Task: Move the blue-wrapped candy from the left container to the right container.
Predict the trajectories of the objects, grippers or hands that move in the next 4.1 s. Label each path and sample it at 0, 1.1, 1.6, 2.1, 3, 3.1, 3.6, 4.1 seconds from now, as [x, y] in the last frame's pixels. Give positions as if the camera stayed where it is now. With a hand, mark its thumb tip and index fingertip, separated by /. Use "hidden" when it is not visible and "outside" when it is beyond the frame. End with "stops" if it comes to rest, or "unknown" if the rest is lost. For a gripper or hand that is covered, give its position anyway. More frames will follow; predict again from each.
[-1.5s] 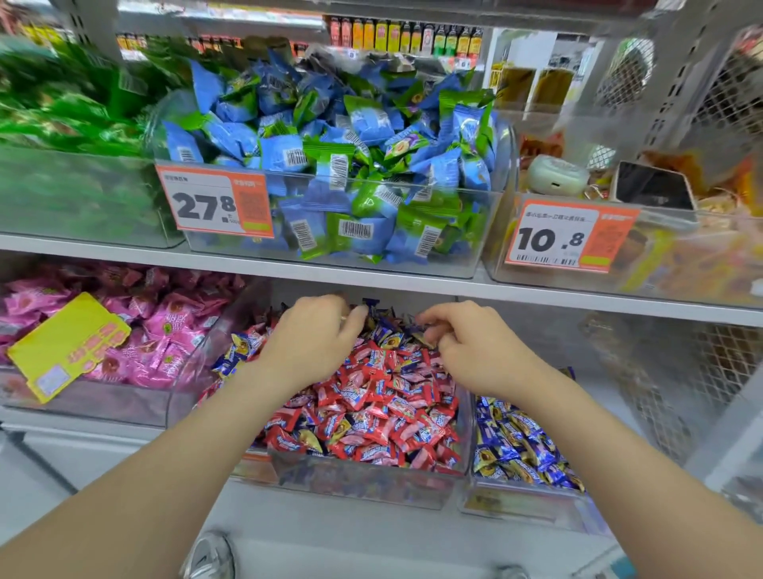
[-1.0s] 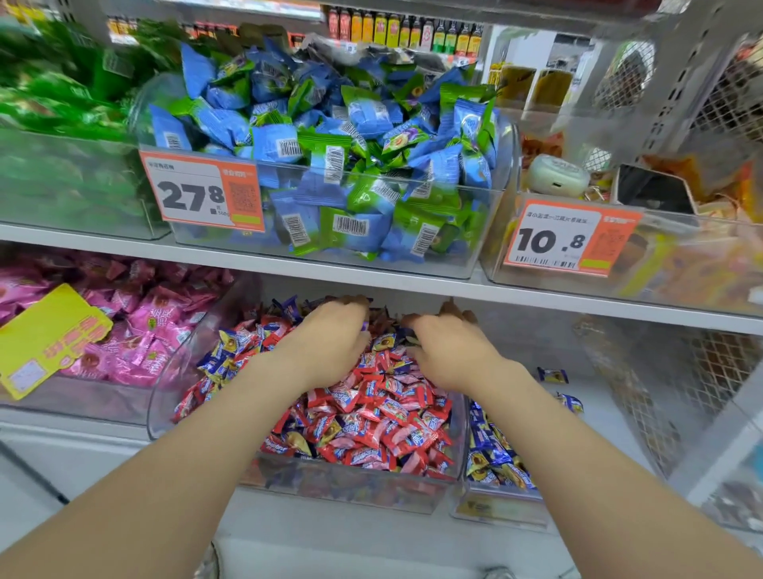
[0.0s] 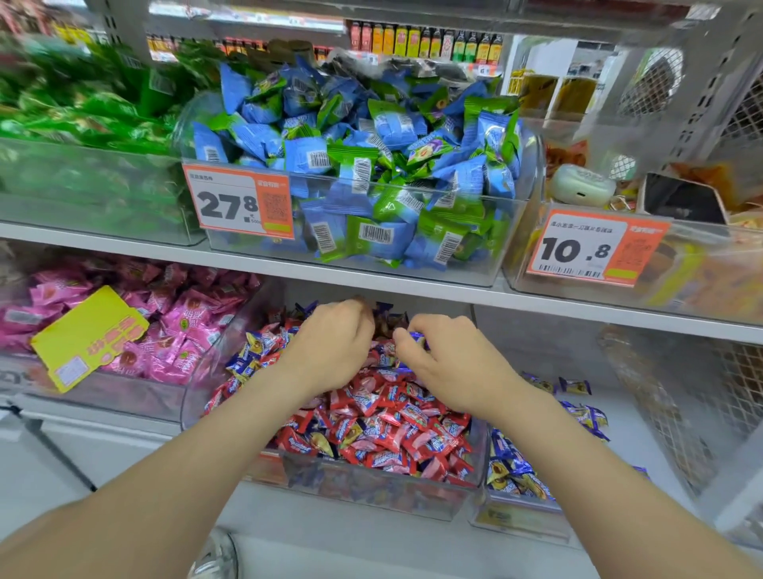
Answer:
handful of blue-wrapped candies: [416, 338] [405, 334] [407, 349] [395, 348] [621, 396] [593, 426] hidden hidden
left hand: [365, 319]/[362, 336] [325, 321]/[308, 325] [353, 339]/[331, 320] [368, 315]/[378, 331] [592, 393]/[572, 376] [576, 399]/[571, 373] [375, 389]/[352, 381] [240, 401]/[251, 400]
right hand: [397, 336]/[423, 358] [387, 336]/[389, 339] [387, 347]/[380, 358] [399, 338]/[379, 324] [590, 403]/[573, 372] [593, 403]/[560, 363] [439, 392]/[413, 392] [261, 430]/[268, 365]

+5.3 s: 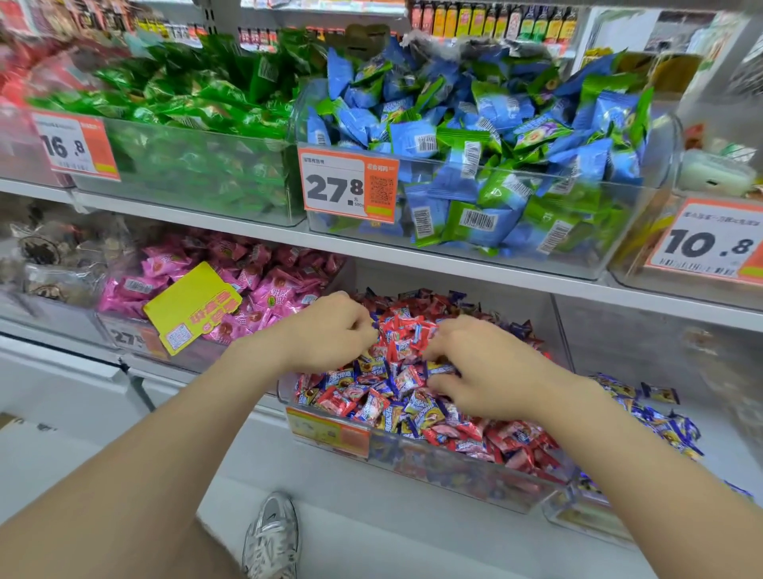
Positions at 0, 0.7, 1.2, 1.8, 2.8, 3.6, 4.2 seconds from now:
handful of blue-wrapped candies: hidden hidden hidden [362, 348] [386, 372] [369, 352] [368, 368]
left hand: [365, 330]/[347, 346] [375, 322]/[347, 338] [366, 357]/[362, 344] [379, 361]/[373, 354] [411, 393]/[395, 393] [384, 369]/[372, 364] [391, 399]/[382, 398]
right hand: [427, 380]/[440, 374] [444, 339]/[430, 347] [388, 399]/[392, 377] [373, 390]/[393, 388] [419, 423]/[410, 392] [425, 339]/[473, 363] [412, 405]/[410, 391]

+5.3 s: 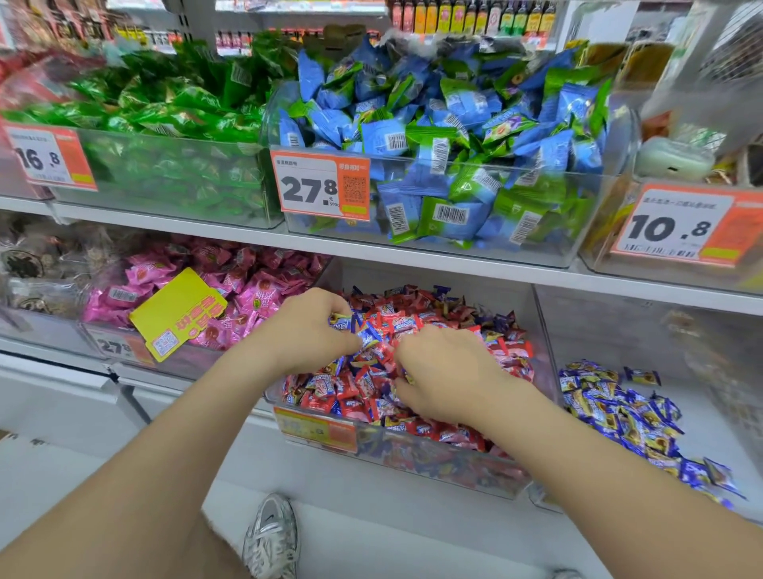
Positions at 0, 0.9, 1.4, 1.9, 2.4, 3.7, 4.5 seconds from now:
handful of blue-wrapped candies: [346, 325] [478, 338] [629, 367] hidden hidden hidden hidden
handful of blue-wrapped candies: hidden [549, 344] [658, 395] hidden hidden hidden hidden
left hand: [361, 337]/[350, 325] [485, 344]/[481, 351] [648, 396]/[652, 369] [549, 344]/[565, 349] [310, 318]/[320, 310] [331, 386]/[357, 336] [358, 334]/[350, 327]
right hand: [403, 371]/[417, 367] [514, 332]/[530, 364] [651, 376]/[628, 378] [609, 374]/[586, 389] [377, 316]/[377, 314] [399, 327]/[395, 310] [427, 348]/[433, 331]

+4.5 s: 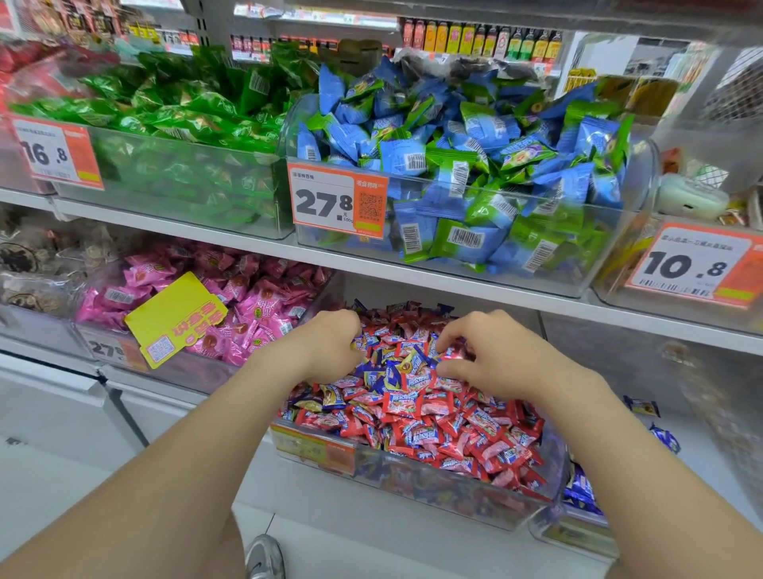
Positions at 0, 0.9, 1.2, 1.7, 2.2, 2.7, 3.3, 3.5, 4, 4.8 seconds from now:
handful of blue-wrapped candies: hidden [386, 348] [381, 333] [373, 326] hidden hidden hidden [352, 334] [369, 351] [406, 333]
handful of blue-wrapped candies: hidden [448, 353] [429, 350] [438, 350] [418, 343] [395, 335] [406, 347] [416, 344] [441, 351] [489, 363]
left hand: [361, 350]/[352, 343] [404, 369]/[390, 366] [386, 339]/[376, 332] [383, 329]/[401, 337] [366, 325]/[355, 334] [361, 373]/[330, 357] [339, 357]/[337, 352] [365, 343]/[336, 350] [387, 385]/[378, 362] [444, 340]/[424, 352]
right hand: [432, 369]/[438, 352] [438, 362]/[465, 370] [430, 323]/[468, 360] [421, 358]/[448, 347] [405, 348]/[387, 359] [383, 332]/[401, 345] [399, 334]/[376, 320] [397, 327]/[392, 346] [415, 352]/[406, 355] [454, 351]/[483, 386]

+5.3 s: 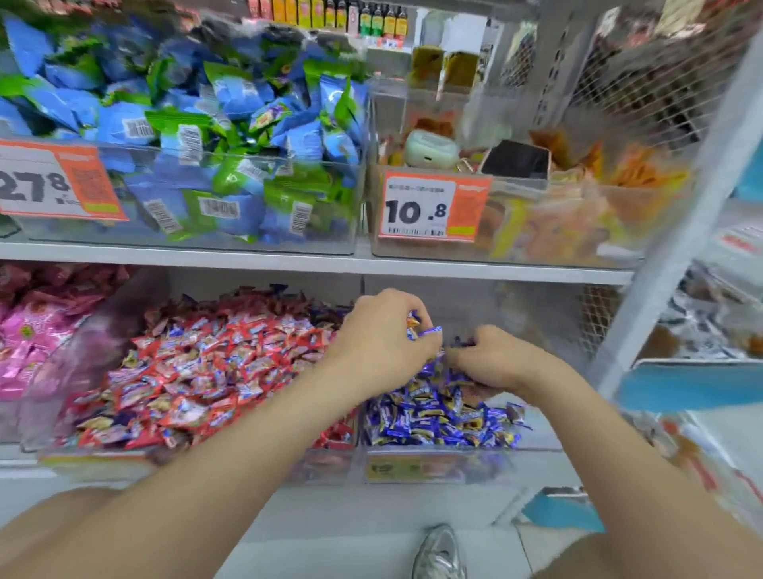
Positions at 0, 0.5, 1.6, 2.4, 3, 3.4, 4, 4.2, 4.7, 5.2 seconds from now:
handful of blue-wrapped candies: hidden hidden hidden [234, 335] [220, 342] [220, 342] [239, 345] [239, 334] hidden hidden
left hand: [442, 333]/[427, 340] [358, 335]/[371, 343] [253, 269]/[268, 275] [217, 339]/[236, 312] [181, 296]/[197, 304] [179, 304]/[196, 303] [222, 383]/[225, 351] [222, 360]/[206, 347] [205, 307]/[176, 346] [179, 387]/[157, 362]
right hand: [448, 359]/[457, 374] [402, 333]/[379, 350] [272, 280]/[268, 284] [240, 357]/[226, 309] [265, 310]/[238, 294] [297, 313]/[250, 294] [251, 356]/[257, 325] [269, 321]/[266, 312] [231, 287]/[285, 324] [243, 303]/[243, 310]

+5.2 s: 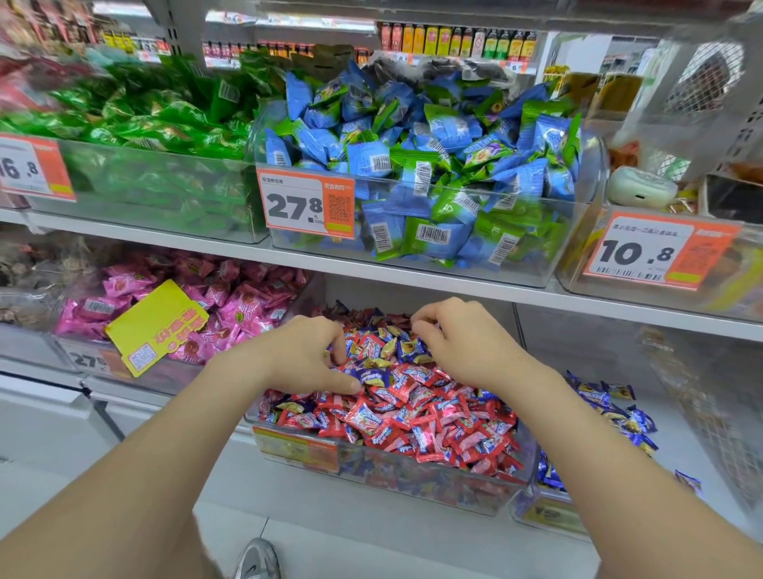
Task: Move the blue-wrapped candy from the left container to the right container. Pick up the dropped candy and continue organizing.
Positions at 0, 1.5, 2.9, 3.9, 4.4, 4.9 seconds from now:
handful of blue-wrapped candies: hidden [385, 354] [630, 411] hidden hidden hidden
left hand: [364, 388]/[342, 362] [378, 400]/[370, 369] [645, 400]/[616, 388] outside outside outside
right hand: [420, 320]/[412, 326] [375, 379]/[387, 353] [660, 410]/[626, 383] outside outside outside

